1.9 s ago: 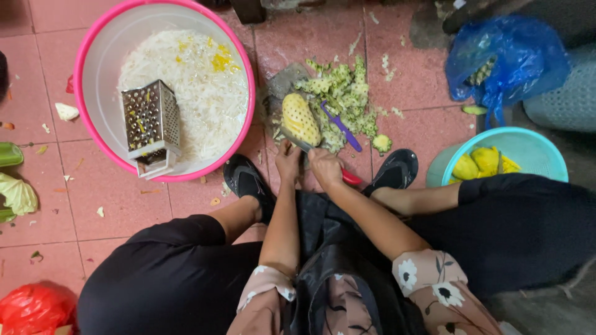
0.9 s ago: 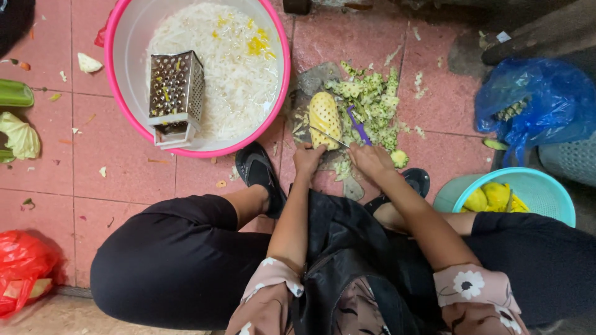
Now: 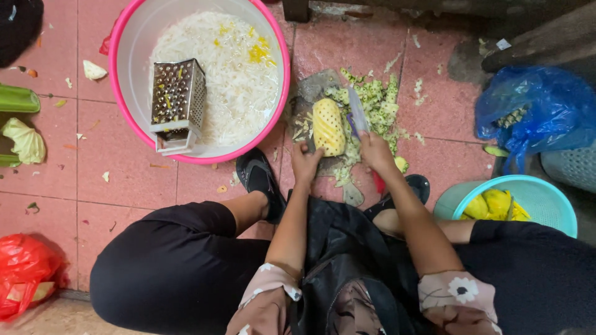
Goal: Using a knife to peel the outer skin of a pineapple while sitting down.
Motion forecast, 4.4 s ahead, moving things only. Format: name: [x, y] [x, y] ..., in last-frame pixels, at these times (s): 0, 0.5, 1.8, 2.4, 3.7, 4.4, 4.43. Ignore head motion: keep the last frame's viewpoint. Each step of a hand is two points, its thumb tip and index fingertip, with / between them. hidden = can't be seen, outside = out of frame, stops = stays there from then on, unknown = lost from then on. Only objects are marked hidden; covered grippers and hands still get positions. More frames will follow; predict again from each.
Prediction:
peeled yellow pineapple: [328, 127] [325, 125] [323, 143] [324, 142] [324, 135] [335, 146] [335, 146]
red-handled knife: [366, 137] [368, 146] [339, 159] [336, 158] hidden [353, 154] [353, 154]
left hand: [323, 150]/[307, 142] [316, 142]/[301, 129] [331, 172]/[306, 149] [335, 169]/[307, 147] [315, 155]/[303, 144] [337, 175]/[314, 147] [338, 175]/[314, 147]
right hand: [360, 135]/[359, 146] [364, 144]/[374, 134] [348, 175]/[350, 170] [341, 168]/[343, 168] [336, 145]/[334, 147] [352, 159]/[357, 166] [352, 160]/[359, 165]

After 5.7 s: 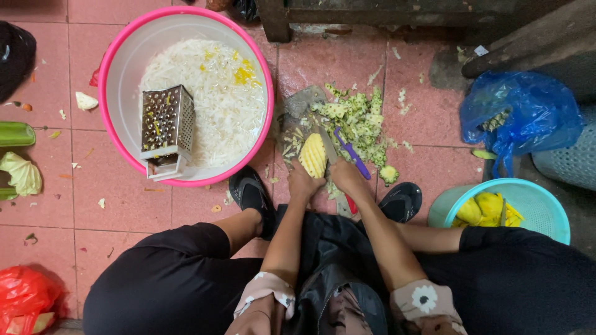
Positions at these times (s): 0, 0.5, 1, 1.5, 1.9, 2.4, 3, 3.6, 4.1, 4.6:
red-handled knife: [335, 167] [338, 163] [338, 169] [325, 174] [317, 167] [319, 165] [318, 165] [318, 171] [331, 186] [333, 173]
right hand: [334, 166]/[337, 169] [329, 152]/[329, 158] [340, 175]/[343, 174] [333, 182]/[333, 179] [322, 176]/[321, 178] [322, 174]/[321, 177] [323, 175]/[323, 173] [323, 182]/[324, 182] [338, 190]/[338, 191] [333, 178]/[338, 183]

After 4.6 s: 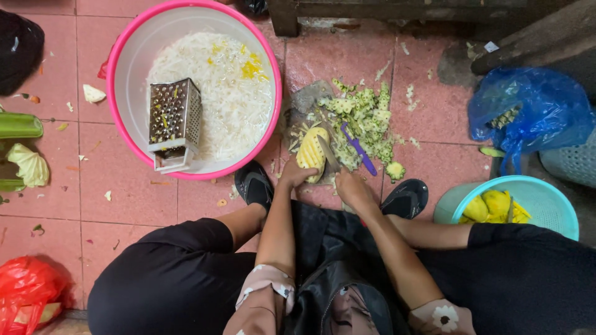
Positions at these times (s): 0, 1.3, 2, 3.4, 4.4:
left hand: [324, 172]/[306, 159] [312, 168]/[296, 155] [318, 170]/[299, 152] [322, 175]/[306, 157] [323, 171]/[307, 156]

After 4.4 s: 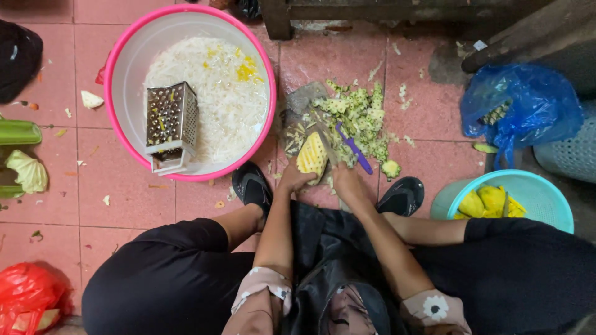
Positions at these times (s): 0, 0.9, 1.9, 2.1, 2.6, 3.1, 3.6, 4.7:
peeled yellow pineapple: [312, 154] [324, 156] [321, 155] [321, 156] [321, 157] [320, 159] [315, 156] [316, 154]
red-handled knife: [336, 165] [338, 169] [349, 168] [346, 170] [344, 162] [342, 160] [338, 171] [328, 174]
left hand: [319, 173]/[303, 159] [334, 179]/[307, 159] [329, 182]/[304, 161] [329, 182]/[304, 161] [328, 183]/[304, 161] [330, 185]/[304, 161] [323, 177]/[303, 160] [323, 175]/[303, 159]
right hand: [335, 168]/[341, 171] [337, 178]/[342, 177] [348, 167]/[349, 173] [343, 169]/[344, 177] [335, 161]/[339, 169] [330, 151]/[333, 160] [347, 177]/[346, 176] [329, 188]/[333, 184]

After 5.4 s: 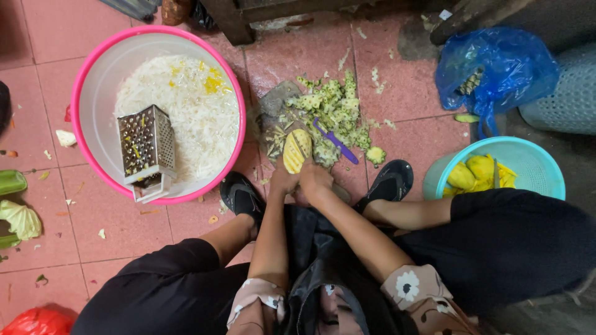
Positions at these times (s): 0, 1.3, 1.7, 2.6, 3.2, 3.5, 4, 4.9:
red-handled knife: [308, 164] [309, 164] [321, 166] [316, 164] [324, 160] [322, 169] [321, 169] [315, 167]
right hand: [307, 169]/[311, 168] [316, 171]/[314, 169] [322, 168]/[326, 171] [318, 168]/[321, 169] [317, 158]/[321, 162] [322, 172]/[329, 175] [322, 174]/[328, 176] [313, 169]/[318, 171]

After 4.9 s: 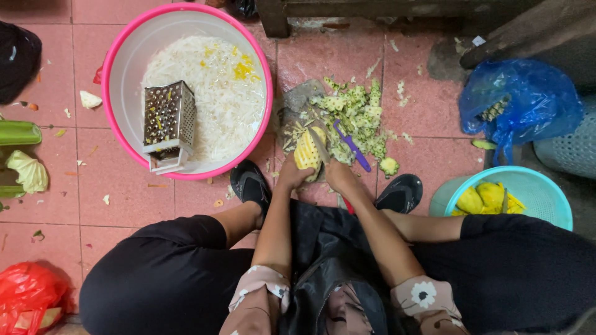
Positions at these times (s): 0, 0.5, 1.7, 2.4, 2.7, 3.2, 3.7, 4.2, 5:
red-handled knife: [329, 164] [334, 155] [329, 157] [333, 148] [338, 155] [335, 151] [332, 141] [344, 151] [324, 158]
left hand: [316, 168]/[301, 155] [314, 167]/[300, 153] [316, 166]/[299, 147] [324, 175]/[299, 150] [325, 175]/[298, 149] [325, 176]/[299, 150] [325, 177]/[299, 151] [317, 171]/[296, 147] [322, 169]/[299, 152]
right hand: [327, 165]/[331, 169] [331, 152]/[332, 161] [336, 165]/[332, 166] [332, 148]/[333, 148] [336, 155]/[339, 159] [333, 154]/[336, 159] [328, 137]/[328, 145] [348, 161]/[347, 160] [325, 168]/[326, 168]

